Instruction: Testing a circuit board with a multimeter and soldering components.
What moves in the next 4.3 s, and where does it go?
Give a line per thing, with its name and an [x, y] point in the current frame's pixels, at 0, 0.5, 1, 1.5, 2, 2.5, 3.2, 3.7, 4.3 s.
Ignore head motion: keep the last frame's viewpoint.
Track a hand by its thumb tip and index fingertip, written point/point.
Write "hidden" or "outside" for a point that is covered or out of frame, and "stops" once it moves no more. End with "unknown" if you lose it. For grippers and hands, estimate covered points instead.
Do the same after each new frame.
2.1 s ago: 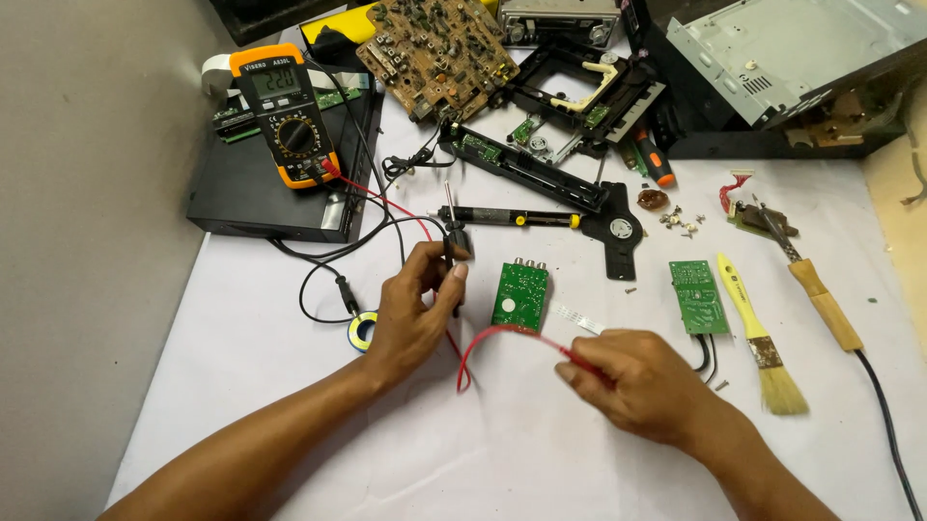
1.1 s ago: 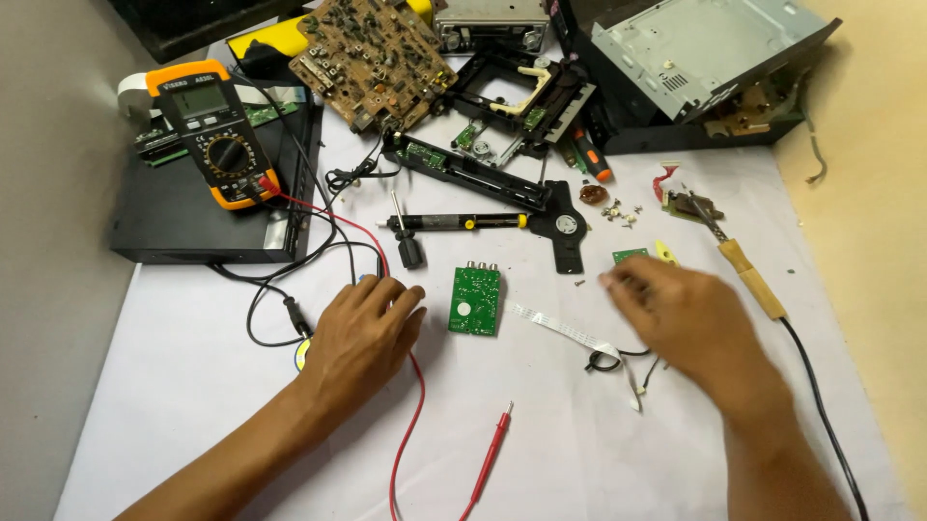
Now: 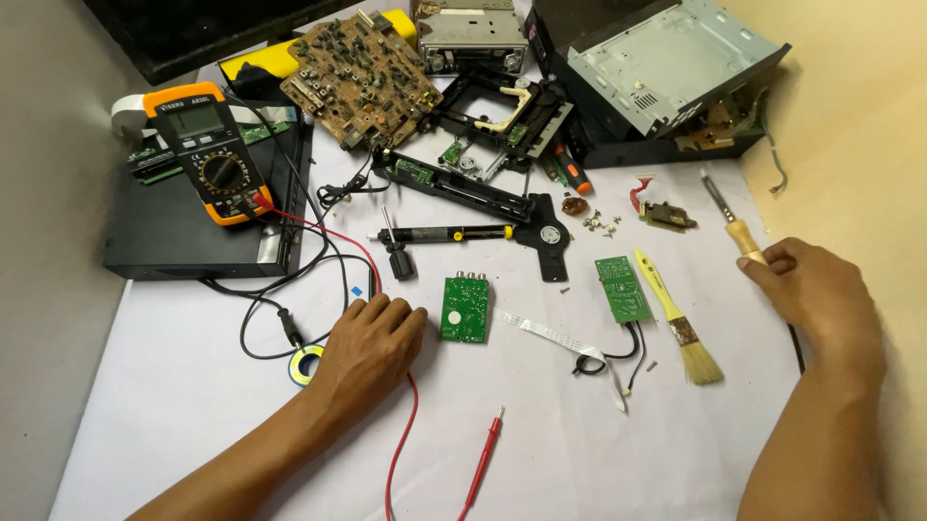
wooden-handled soldering iron: [742, 236] [665, 200] [597, 228] [604, 206] [640, 226] [713, 212] [672, 225] [665, 224] [667, 215]
left hand: [415, 322]/[414, 322] [509, 356]/[513, 337] [609, 252]/[619, 238] [624, 219]/[614, 216] [650, 261]/[638, 241] [480, 366]/[493, 353] [438, 341]/[446, 331] [438, 341]/[445, 333] [456, 347]/[440, 305]
right hand: [744, 263]/[765, 267] [683, 230]/[705, 212] [619, 252]/[641, 242] [589, 280]/[594, 303] [689, 232]/[668, 239] [739, 201]/[732, 220] [685, 216]/[690, 225] [677, 217]/[686, 224] [690, 202]/[697, 229]

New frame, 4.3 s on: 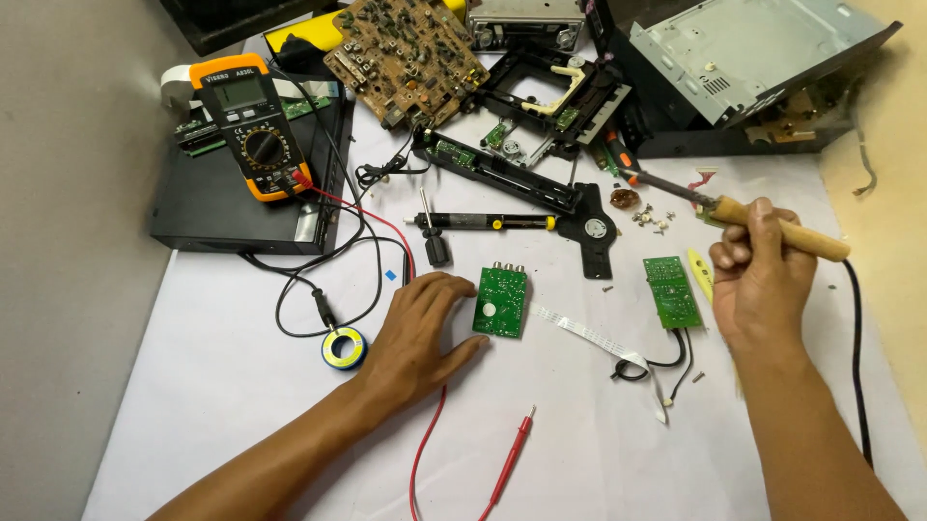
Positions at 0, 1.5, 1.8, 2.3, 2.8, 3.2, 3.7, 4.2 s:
wooden-handled soldering iron: [733, 213] [640, 297] stops
right hand: [760, 199]/[765, 230] [653, 281]/[656, 291] [651, 281]/[655, 291] [651, 280]/[653, 291] [650, 282]/[652, 293] [649, 285]/[653, 295] stops

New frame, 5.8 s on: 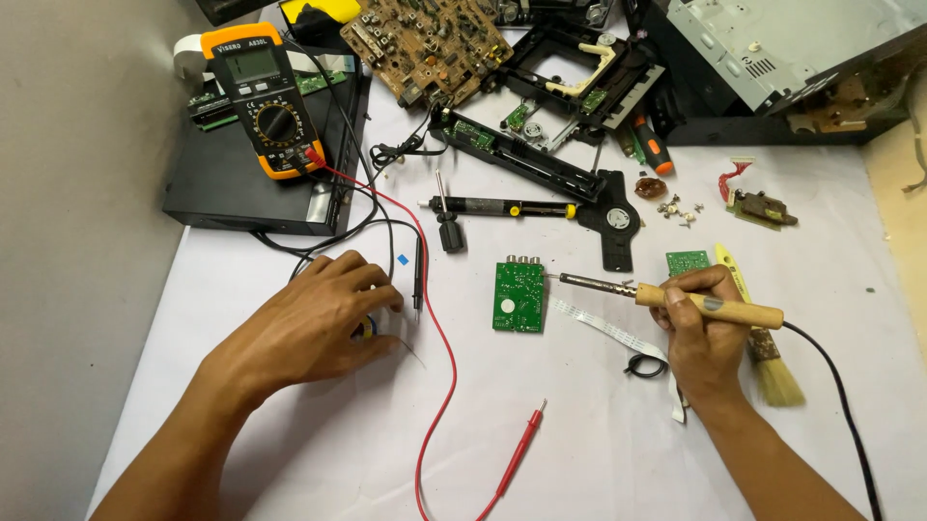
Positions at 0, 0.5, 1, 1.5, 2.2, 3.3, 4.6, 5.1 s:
left hand: [392, 344]/[395, 313] [404, 340]/[399, 335] [431, 296]/[442, 289] [488, 263]/[491, 259] [510, 269]/[513, 264] [506, 269]/[513, 264] [508, 270]/[514, 265] [505, 260]/[509, 255]

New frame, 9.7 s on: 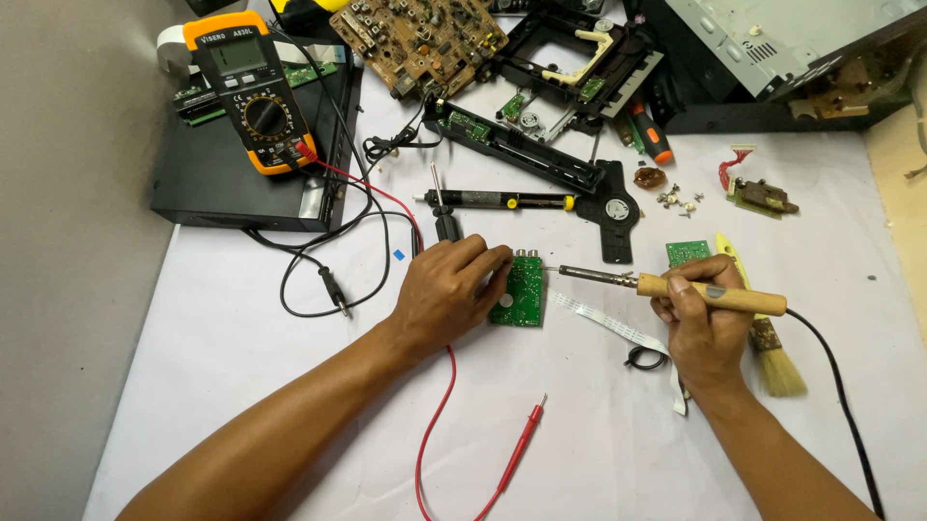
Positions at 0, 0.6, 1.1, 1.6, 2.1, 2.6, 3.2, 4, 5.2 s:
wooden-handled soldering iron: [662, 287] [669, 285] [696, 274] [806, 245] [755, 229] [751, 227] [763, 247] [668, 277] [660, 277]
right hand: [677, 279]/[682, 283] [687, 278]/[690, 282] [719, 268]/[720, 275] [843, 237]/[845, 258] [768, 224]/[780, 231] [761, 224]/[775, 228] [790, 239]/[789, 252] [689, 268]/[690, 277] [680, 268]/[679, 275]

